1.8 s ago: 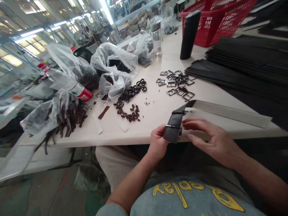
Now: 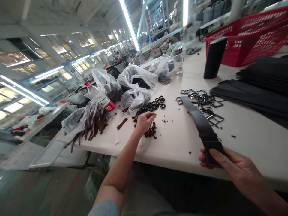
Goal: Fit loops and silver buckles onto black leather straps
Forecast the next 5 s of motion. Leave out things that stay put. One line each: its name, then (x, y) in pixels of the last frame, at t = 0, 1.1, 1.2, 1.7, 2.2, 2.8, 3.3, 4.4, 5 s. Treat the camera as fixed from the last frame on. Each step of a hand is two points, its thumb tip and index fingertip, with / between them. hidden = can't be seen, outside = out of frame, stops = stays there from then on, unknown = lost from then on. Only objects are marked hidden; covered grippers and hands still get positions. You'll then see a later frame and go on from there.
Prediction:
black leather strap with buckle: (202, 125) (196, 124) (197, 124) (200, 122) (198, 123) (198, 124) (205, 123) (203, 128) (192, 127)
small black leather loop: hidden (169, 116) (173, 120) (191, 135) (197, 140) (204, 139) (207, 147) (211, 145) (209, 150)
small black leather loop: hidden (173, 117) (177, 120) (192, 139) (195, 151) stops
left hand: (155, 116)/(156, 116) (169, 122)/(169, 121) (172, 125)/(172, 125) (191, 144)/(190, 144) (197, 145)/(192, 144) (204, 143)/(200, 135) (208, 152)/(214, 148) (202, 125)/(211, 131) (211, 146)/(211, 141)
right hand: (208, 148)/(202, 152) (203, 150)/(201, 157) (204, 150)/(201, 157) (203, 145)/(199, 151) (199, 145)/(198, 150) (199, 147)/(197, 152) (201, 154)/(197, 149) (210, 149)/(207, 157) (206, 150)/(204, 157)

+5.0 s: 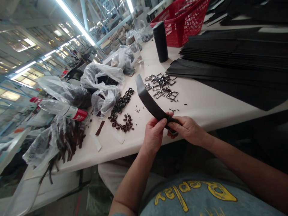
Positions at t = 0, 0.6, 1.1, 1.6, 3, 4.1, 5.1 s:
black leather strap with buckle: (153, 108) (161, 107) outside hidden hidden hidden hidden
black leather strap: hidden hidden hidden hidden (171, 114) (174, 143) (181, 139)
small black leather loop: (168, 122) (174, 117) hidden hidden hidden hidden hidden
small black leather loop: (159, 127) (159, 127) (159, 127) (155, 126) (128, 123) hidden (140, 142)
left hand: (167, 119)/(169, 114) (167, 121)/(169, 114) (153, 130)/(155, 124) (159, 134)/(159, 127) (125, 119)/(139, 121) (159, 142)/(163, 141) (148, 140)/(153, 138)
right hand: (165, 123)/(168, 129) (174, 121)/(174, 124) outside unknown

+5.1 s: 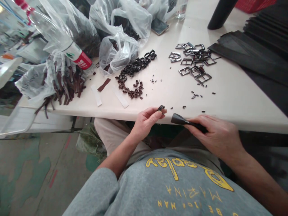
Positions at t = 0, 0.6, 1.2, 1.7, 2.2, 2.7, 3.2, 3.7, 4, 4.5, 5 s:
black leather strap: (194, 124) (198, 121) (186, 126) (185, 127) (185, 128) (192, 121) (185, 126) (188, 126) (186, 125) (190, 126) (224, 117)
small black leather loop: (161, 109) (162, 112) (167, 115) (168, 116) (169, 116) (167, 115) (170, 118) (182, 122) (174, 118) (187, 125) hidden
left hand: (163, 112)/(165, 113) (159, 108)/(162, 112) (164, 112)/(167, 116) (166, 113)/(165, 115) (170, 115)/(164, 114) (170, 111)/(169, 113) (171, 113)/(172, 112) (180, 121)/(180, 118) (174, 117)/(173, 113) (181, 116)/(175, 118) (209, 102)/(199, 106)
right hand: (186, 124)/(187, 123) (191, 119)/(192, 119) (183, 127)/(183, 128) (180, 129)/(179, 128) (180, 129)/(179, 129) (188, 119)/(186, 119) (183, 125)/(182, 125) (181, 125)/(181, 126) (186, 128)/(183, 127) (189, 126)/(183, 120) (220, 113)/(210, 121)

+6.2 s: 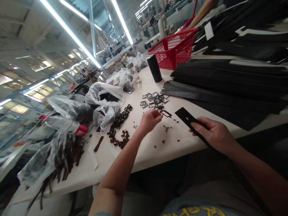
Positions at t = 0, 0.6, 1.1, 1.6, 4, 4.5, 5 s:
black leather strap: (200, 132) (185, 143) (181, 150) (176, 151) hidden hidden hidden
silver metal buckle: (166, 113) (163, 134) (174, 147) (171, 148) hidden hidden hidden
left hand: (162, 116)/(161, 117) (164, 134)/(159, 135) (170, 148)/(168, 147) (169, 146)/(163, 136) unknown
right hand: (190, 123)/(190, 128) (178, 142)/(181, 148) (177, 148)/(178, 153) (174, 147)/(174, 153) unknown

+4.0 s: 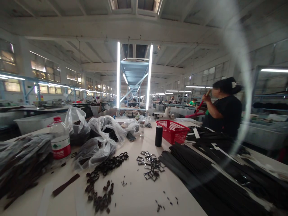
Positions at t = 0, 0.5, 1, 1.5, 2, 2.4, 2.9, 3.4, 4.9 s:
black leather strap: hidden hidden hidden (132, 208) (137, 205) (139, 198) (142, 202) (141, 196) (174, 181)
small black leather loop: hidden hidden hidden outside outside outside outside hidden (176, 188)

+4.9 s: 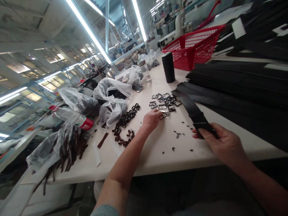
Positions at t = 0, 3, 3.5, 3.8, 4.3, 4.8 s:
black leather strap: (194, 111) (158, 131) (155, 130) (156, 130) (161, 128) (161, 124)
small black leather loop: (198, 117) hidden hidden hidden (161, 127) (163, 126)
small black leather loop: hidden (159, 144) (162, 145) (162, 145) (149, 134) (163, 136)
left hand: (161, 115)/(162, 116) (159, 143)/(157, 140) (160, 147)/(164, 142) (163, 150)/(164, 143) (149, 136)/(147, 134) (161, 140)/(159, 135)
right hand: (198, 129)/(196, 129) (166, 151)/(170, 154) (168, 148)/(171, 152) (168, 148)/(172, 153) (164, 142)/(166, 142) (165, 142)/(166, 141)

